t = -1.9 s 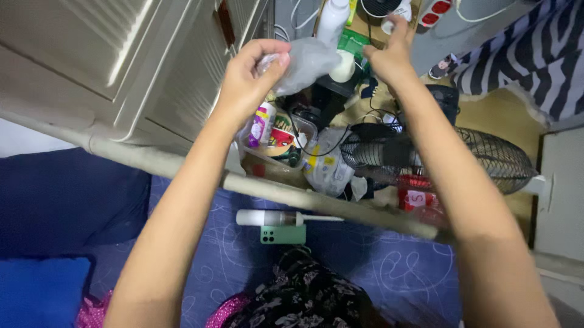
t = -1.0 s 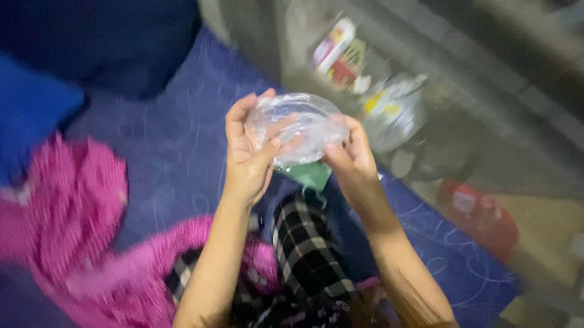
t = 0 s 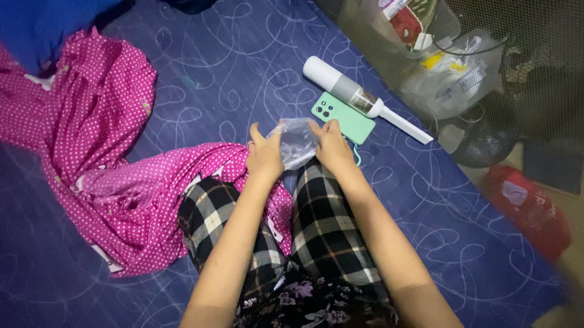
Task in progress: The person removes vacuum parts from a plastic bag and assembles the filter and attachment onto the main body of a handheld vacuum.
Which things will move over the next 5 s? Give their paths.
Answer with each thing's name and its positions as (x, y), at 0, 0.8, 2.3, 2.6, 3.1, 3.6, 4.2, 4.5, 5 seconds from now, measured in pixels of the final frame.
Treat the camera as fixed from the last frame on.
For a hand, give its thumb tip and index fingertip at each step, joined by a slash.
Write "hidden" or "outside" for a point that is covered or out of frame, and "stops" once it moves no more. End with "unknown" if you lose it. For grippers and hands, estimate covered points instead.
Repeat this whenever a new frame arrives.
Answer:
clear plastic bag: (296, 144) (295, 135) hidden hidden hidden (282, 140) stops
white and grey vacuum body: (330, 78) (333, 77) (249, 84) (261, 69) (258, 72) (245, 63) (222, 104) (222, 130) (228, 140)
clear dust cup with white nozzle: (385, 112) (394, 114) (310, 139) (310, 138) (313, 139) (317, 132) (314, 123) (309, 121) (299, 128)
left hand: (277, 162)/(283, 120) (286, 148)/(286, 128) (273, 87)/(266, 70) (289, 71)/(267, 48) (285, 67)/(243, 53) (264, 55)/(240, 40) (205, 86)/(220, 85) (206, 118)/(217, 117) (242, 139)/(211, 145)
right hand: (322, 145)/(308, 124) (352, 113)/(360, 89) (282, 148)/(289, 110) (280, 138)/(292, 109) (274, 136)/(294, 104) (282, 137)/(296, 99) (291, 134)/(300, 102) (293, 134)/(301, 107) (287, 142)/(292, 112)

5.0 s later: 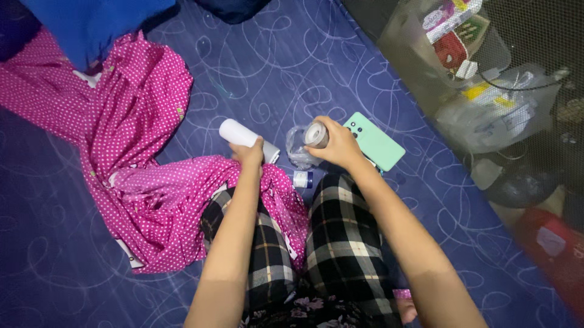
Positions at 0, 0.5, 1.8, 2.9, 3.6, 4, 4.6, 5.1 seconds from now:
clear dust cup with white nozzle: (322, 138) (343, 156) (344, 154) (376, 166) (366, 139) (365, 126) (365, 128) (370, 121)
small round white filter: (315, 134) (307, 141) (314, 130) (306, 142) (300, 148) (298, 148) (304, 142) (301, 146)
left hand: (262, 141)/(231, 143) (301, 145)/(300, 138) (307, 133)/(308, 129) (307, 145)/(306, 142) (302, 153)/(302, 149) stops
right hand: (307, 150)/(315, 120) (301, 157)/(307, 127) (315, 154)/(329, 126) (328, 172)/(337, 135) (328, 159)/(324, 139) (328, 159)/(317, 130) (326, 157)/(317, 126) (332, 141)/(329, 131)

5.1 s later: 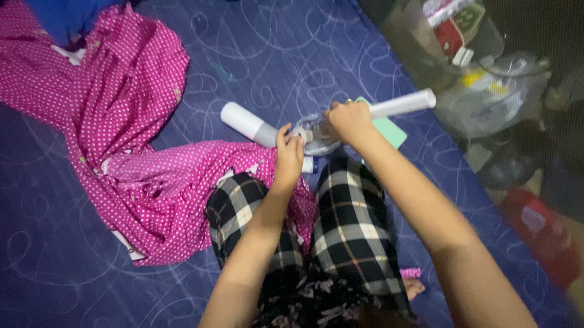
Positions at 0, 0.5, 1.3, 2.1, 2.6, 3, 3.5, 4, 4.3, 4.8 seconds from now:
clear dust cup with white nozzle: (372, 111) (376, 106) (372, 108) (380, 103) (388, 112) (384, 105) (383, 111) (383, 125) (377, 133) (384, 132)
small round white filter: (301, 136) (298, 135) (298, 139) (296, 128) (311, 129) (307, 127) (304, 128) (308, 128) (307, 124) (302, 130)
left hand: (301, 141)/(301, 138) (300, 142)/(300, 140) (299, 142)/(298, 138) (297, 136)/(296, 133) (314, 136)/(313, 133) (309, 133)/(309, 131) (305, 132)/(304, 130) (307, 132)/(307, 130) (309, 131)/(309, 131) (305, 135)/(304, 133)
right hand: (333, 131)/(330, 120) (335, 127)/(332, 118) (330, 123)/(331, 117) (343, 134)/(327, 111) (346, 145)/(336, 111) (347, 139)/(334, 113) (338, 139)/(329, 108) (335, 137)/(337, 105) (330, 143)/(334, 111) (336, 150)/(337, 117)

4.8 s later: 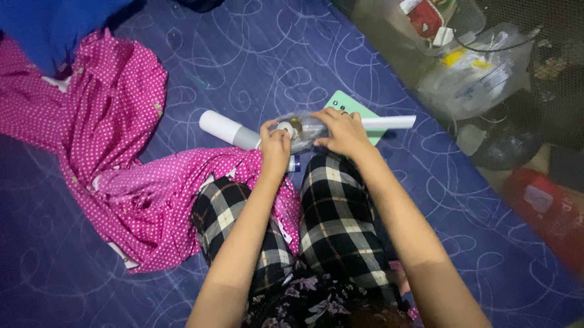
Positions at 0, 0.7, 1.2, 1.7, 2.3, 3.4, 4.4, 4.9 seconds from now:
clear plastic bag: (302, 131) (300, 138) (303, 133) (298, 116) (292, 125) stops
clear dust cup with white nozzle: (360, 124) (365, 125) (374, 122) (389, 118) (362, 122) (341, 132) stops
small round white filter: (285, 130) (285, 139) (283, 132) (274, 115) (275, 127) (284, 135) (284, 130) (275, 127)
left hand: (287, 135)/(287, 134) (288, 147)/(287, 142) (288, 144)/(285, 139) (276, 132)/(273, 128) (273, 131)/(270, 129) (284, 141)/(282, 132) (286, 138)/(279, 133) (282, 136)/(277, 132)
right hand: (315, 146)/(313, 114) (316, 149)/(312, 126) (324, 149)/(322, 120) (323, 140)/(327, 102) (312, 148)/(310, 113) (299, 150)/(297, 119) (303, 150)/(304, 118) (303, 148)/(303, 117)

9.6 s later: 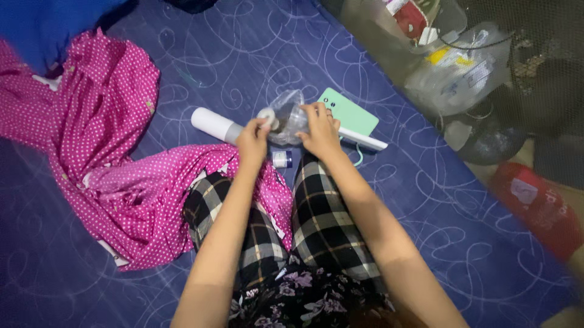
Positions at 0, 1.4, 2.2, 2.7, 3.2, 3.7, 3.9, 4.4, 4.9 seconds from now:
clear dust cup with white nozzle: (339, 130) (330, 132) (334, 129) (333, 133) (326, 131) (314, 149) (311, 145) (295, 140) (296, 141)
small round white filter: (268, 119) (278, 127) (275, 125) (272, 126) (269, 127) (269, 129) (269, 131) (267, 138) (271, 134)
left hand: (268, 127)/(264, 121) (277, 120)/(274, 119) (268, 118)/(264, 119) (264, 122)/(262, 124) (262, 128)/(258, 122) (264, 130)/(256, 125) (268, 131)/(259, 128) (265, 135)/(258, 132) (267, 126)/(255, 121)
right hand: (297, 138)/(300, 108) (292, 135)/(302, 104) (287, 130)/(295, 97) (285, 126)/(297, 98) (277, 129)/(287, 101) (301, 151)/(299, 108) (302, 151)/(301, 123) (308, 161)/(303, 134) (303, 159)/(306, 133)

